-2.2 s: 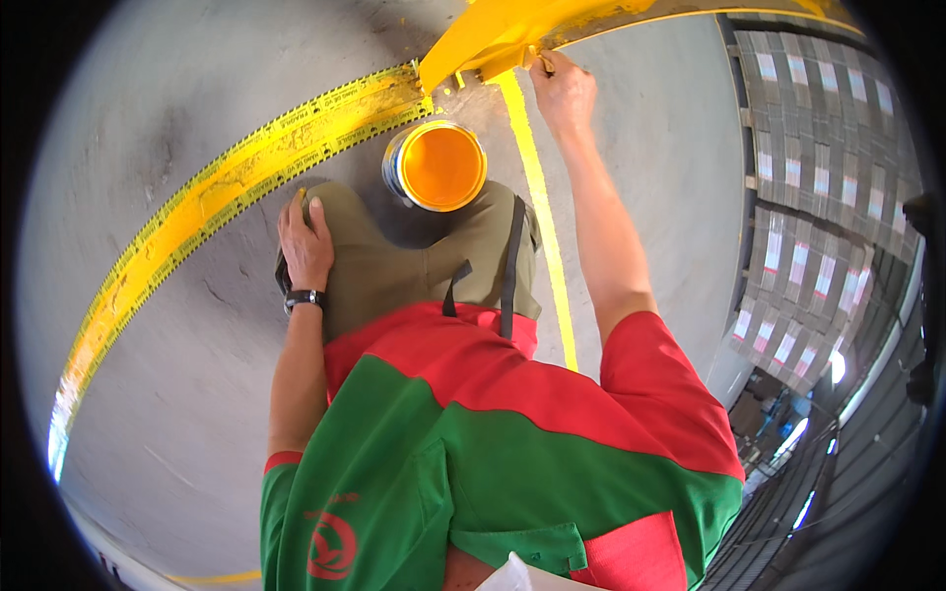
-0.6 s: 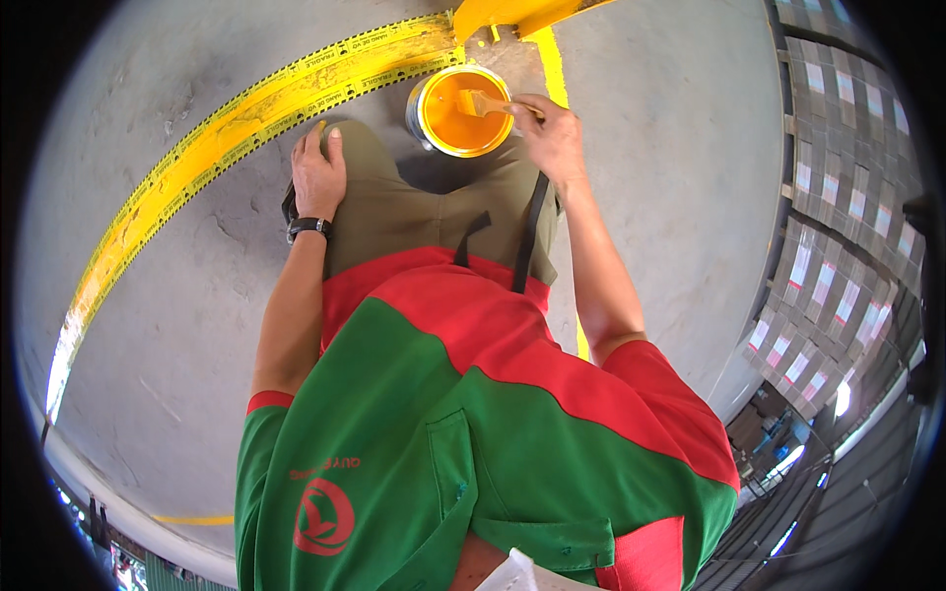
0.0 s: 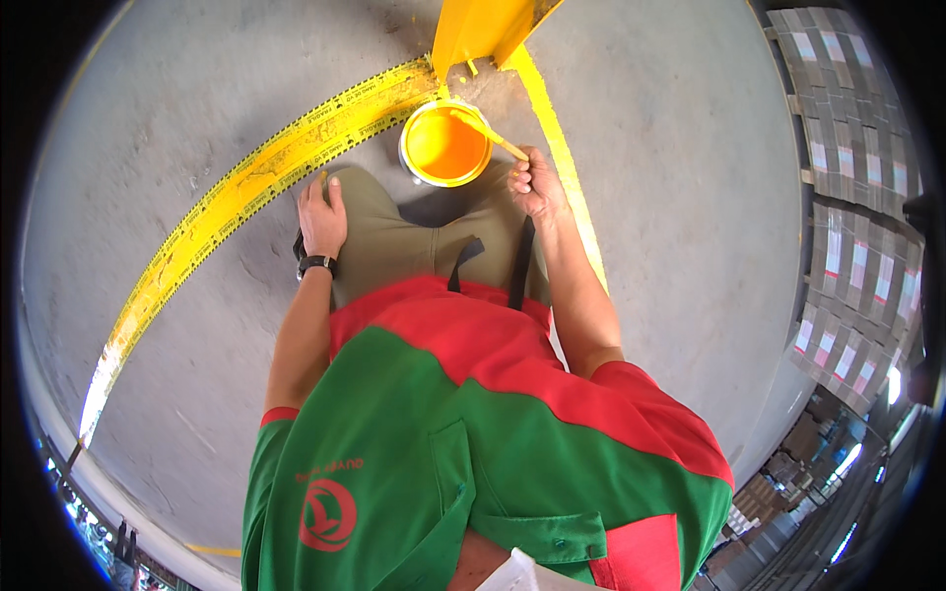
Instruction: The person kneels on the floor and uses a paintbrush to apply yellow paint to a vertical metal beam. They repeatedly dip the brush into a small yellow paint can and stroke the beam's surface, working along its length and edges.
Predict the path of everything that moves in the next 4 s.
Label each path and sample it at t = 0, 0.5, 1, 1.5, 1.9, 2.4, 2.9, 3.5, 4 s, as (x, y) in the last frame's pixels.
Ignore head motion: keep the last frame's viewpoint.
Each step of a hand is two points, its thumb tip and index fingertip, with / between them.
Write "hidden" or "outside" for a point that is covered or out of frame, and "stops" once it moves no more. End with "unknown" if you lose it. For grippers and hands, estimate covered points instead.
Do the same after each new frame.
wooden-handled paintbrush: (491, 136) (556, 26) (535, 26) (542, 21) (525, 33) (577, 6) (536, 14) outside (552, 8)
right hand: (526, 143)/(523, 149) (560, 29)/(569, 26) (540, 23)/(547, 23) (531, 28)/(539, 30) (524, 33)/(531, 34) (575, 7)/(579, 5) (552, 10)/(559, 10) outside (570, 10)/(575, 6)

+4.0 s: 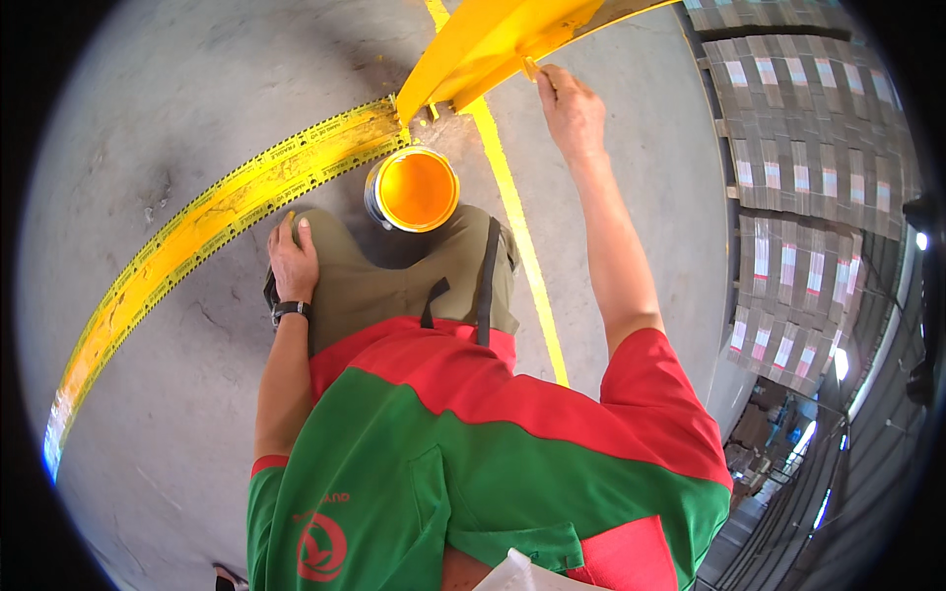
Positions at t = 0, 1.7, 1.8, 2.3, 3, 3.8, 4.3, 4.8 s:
wooden-handled paintbrush: (534, 69) (590, 44) (573, 49) (558, 50) (657, 24) (680, 28) (409, 180) (450, 183)
right hand: (549, 73)/(554, 68) (591, 43)/(596, 38) (573, 46)/(577, 40) (577, 73)/(566, 57) (656, 58)/(661, 47) (678, 40)/(689, 38) (408, 180)/(414, 175) (476, 175)/(474, 175)

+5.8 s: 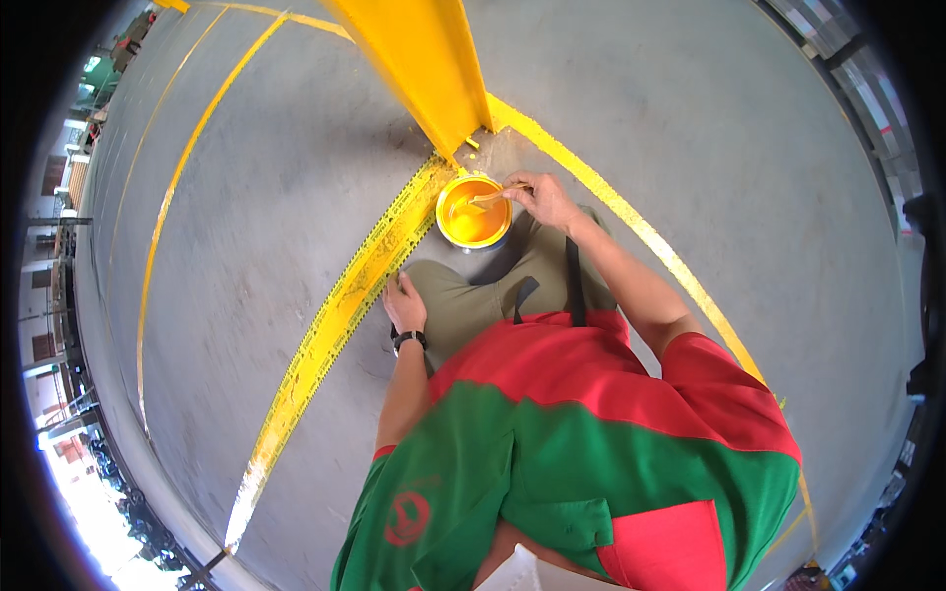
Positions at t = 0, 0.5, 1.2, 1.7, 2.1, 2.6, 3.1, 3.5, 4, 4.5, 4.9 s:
wooden-handled paintbrush: (497, 195) (451, 74) (429, 67) (425, 70) (423, 60) outside outside (476, 204) (475, 201) (504, 198) (494, 142)
right hand: (505, 199)/(506, 191) (463, 77)/(458, 65) (452, 70)/(426, 61) (445, 69)/(425, 63) (447, 56)/(431, 50) outside outside (479, 203)/(478, 198) (477, 200)/(477, 193) (531, 189)/(529, 194) (531, 135)/(527, 144)

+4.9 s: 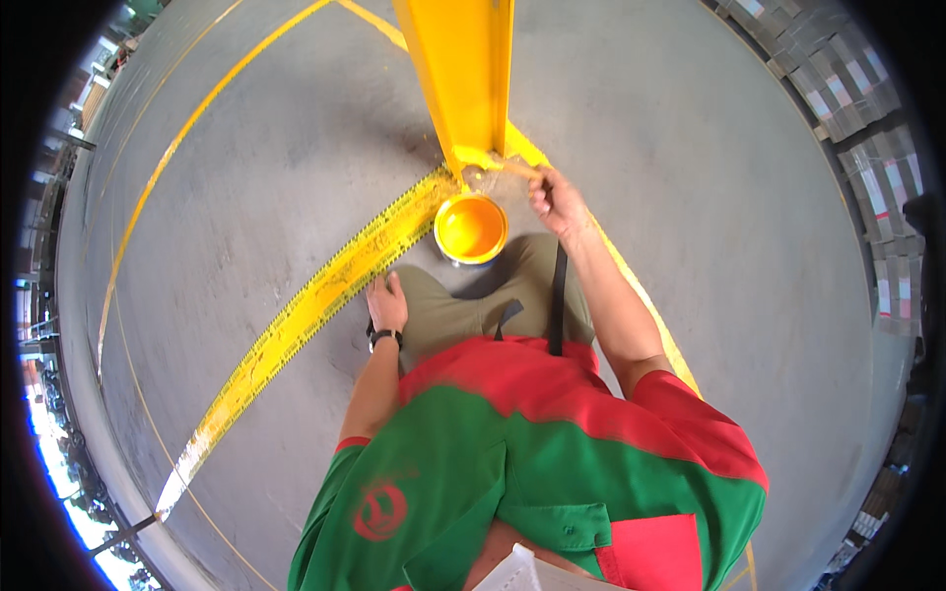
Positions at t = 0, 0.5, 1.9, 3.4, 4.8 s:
wooden-handled paintbrush: (506, 165) outside hidden hidden outside
right hand: (542, 167)/(536, 174) outside unknown

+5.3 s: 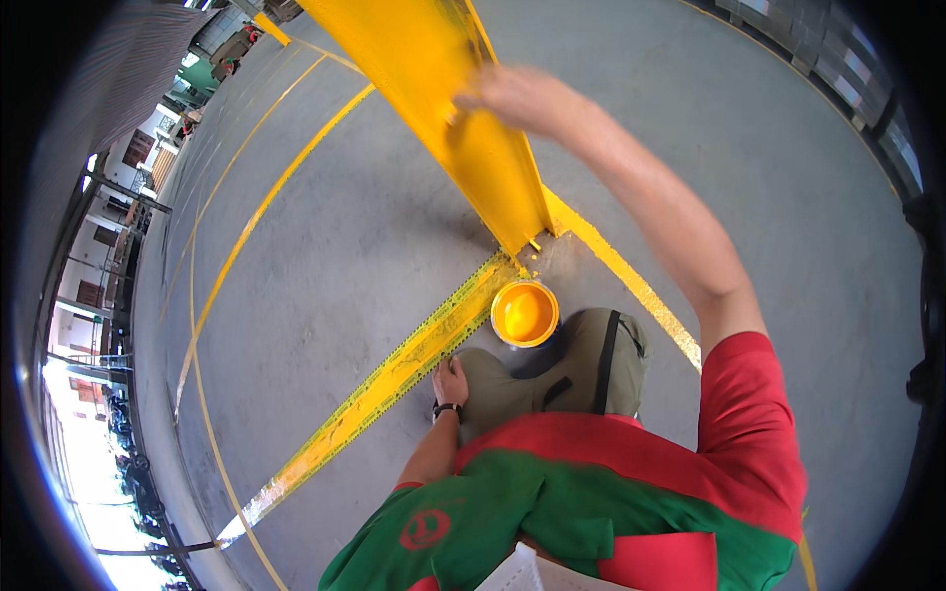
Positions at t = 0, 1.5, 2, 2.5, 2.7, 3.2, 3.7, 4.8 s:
wooden-handled paintbrush: (461, 108) (505, 141) outside (498, 103) (509, 180) (528, 304) (539, 302) (560, 209)
right hand: (480, 102)/(457, 103) (535, 171)/(510, 150) outside (525, 150)/(508, 136) (521, 204)/(514, 194) (527, 300)/(530, 292) (539, 301)/(540, 294) (604, 203)/(590, 209)

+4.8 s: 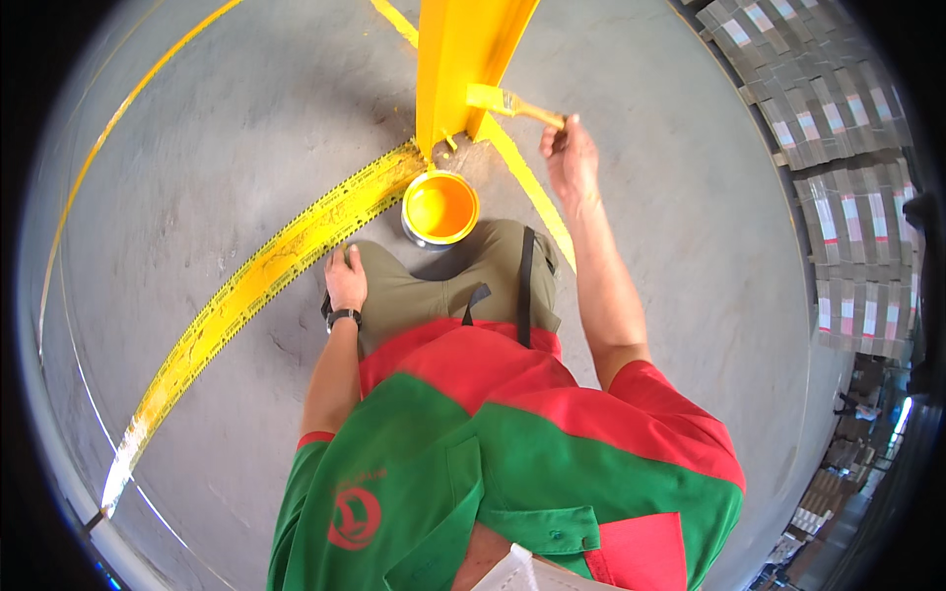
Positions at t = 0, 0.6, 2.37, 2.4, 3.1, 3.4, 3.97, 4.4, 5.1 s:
wooden-handled paintbrush: (523, 108) outside outside outside outside outside outside hidden outside
right hand: (573, 117)/(555, 118) outside outside outside outside outside unknown

